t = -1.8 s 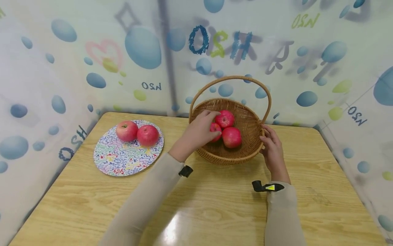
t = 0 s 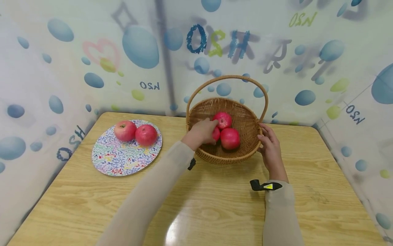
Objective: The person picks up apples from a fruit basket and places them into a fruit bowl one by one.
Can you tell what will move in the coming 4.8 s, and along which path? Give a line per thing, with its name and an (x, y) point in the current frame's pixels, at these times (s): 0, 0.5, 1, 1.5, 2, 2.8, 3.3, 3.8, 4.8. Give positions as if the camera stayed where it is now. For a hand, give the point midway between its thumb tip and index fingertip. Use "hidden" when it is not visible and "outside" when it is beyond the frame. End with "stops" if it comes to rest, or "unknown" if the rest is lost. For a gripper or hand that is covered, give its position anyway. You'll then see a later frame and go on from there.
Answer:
red-yellow apple: (214, 134) (214, 134) (214, 128) (210, 124) (201, 128) (195, 123) (186, 118) (186, 120) (175, 117)
left hand: (214, 134) (213, 135) (214, 127) (209, 119) (200, 123) (190, 119) (178, 113) (177, 114) (171, 113)

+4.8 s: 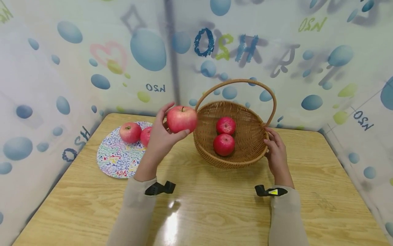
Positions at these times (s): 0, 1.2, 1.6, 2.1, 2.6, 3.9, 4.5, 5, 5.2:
red-yellow apple: (182, 120) (166, 118) (161, 119) (155, 121) (142, 127) hidden (126, 132) (132, 133) (133, 133)
left hand: (178, 116) (165, 116) (161, 116) (156, 118) (142, 123) unknown

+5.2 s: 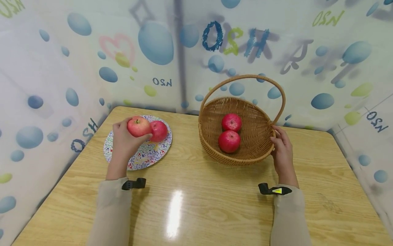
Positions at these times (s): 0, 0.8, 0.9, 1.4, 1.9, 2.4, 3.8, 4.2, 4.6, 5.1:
red-yellow apple: (139, 127) (142, 129) (142, 129) (141, 130) (140, 132) (138, 137) (122, 139) (121, 139) (122, 140) (123, 142)
left hand: (137, 126) (142, 126) (143, 127) (142, 127) (139, 130) (136, 136) (119, 138) (117, 137) (118, 138) (120, 139)

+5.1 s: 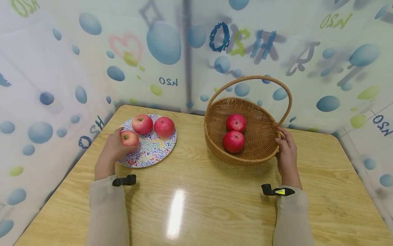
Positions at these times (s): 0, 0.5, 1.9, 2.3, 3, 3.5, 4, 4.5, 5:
left hand: (127, 137) (126, 134) (153, 112) (167, 114) (204, 114) (228, 124) (238, 129) (240, 135) (239, 140)

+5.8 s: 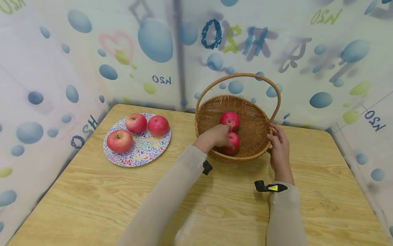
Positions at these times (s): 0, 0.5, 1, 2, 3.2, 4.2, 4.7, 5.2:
red apple: (230, 143) (231, 145) (233, 144) (239, 125) (212, 127) (182, 121) (176, 122) (178, 125)
left hand: (230, 139) (231, 143) (233, 143) (238, 125) (209, 126) (182, 119) (176, 120) (178, 124)

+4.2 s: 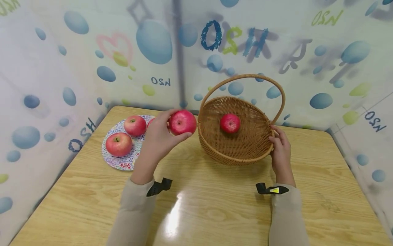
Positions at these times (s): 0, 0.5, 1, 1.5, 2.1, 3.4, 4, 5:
red apple: (182, 124) (177, 124) (178, 128) (180, 130) (182, 134) (176, 134) (171, 133) (151, 140)
left hand: (182, 122) (176, 122) (178, 126) (178, 129) (180, 133) (175, 131) (169, 130) (150, 137)

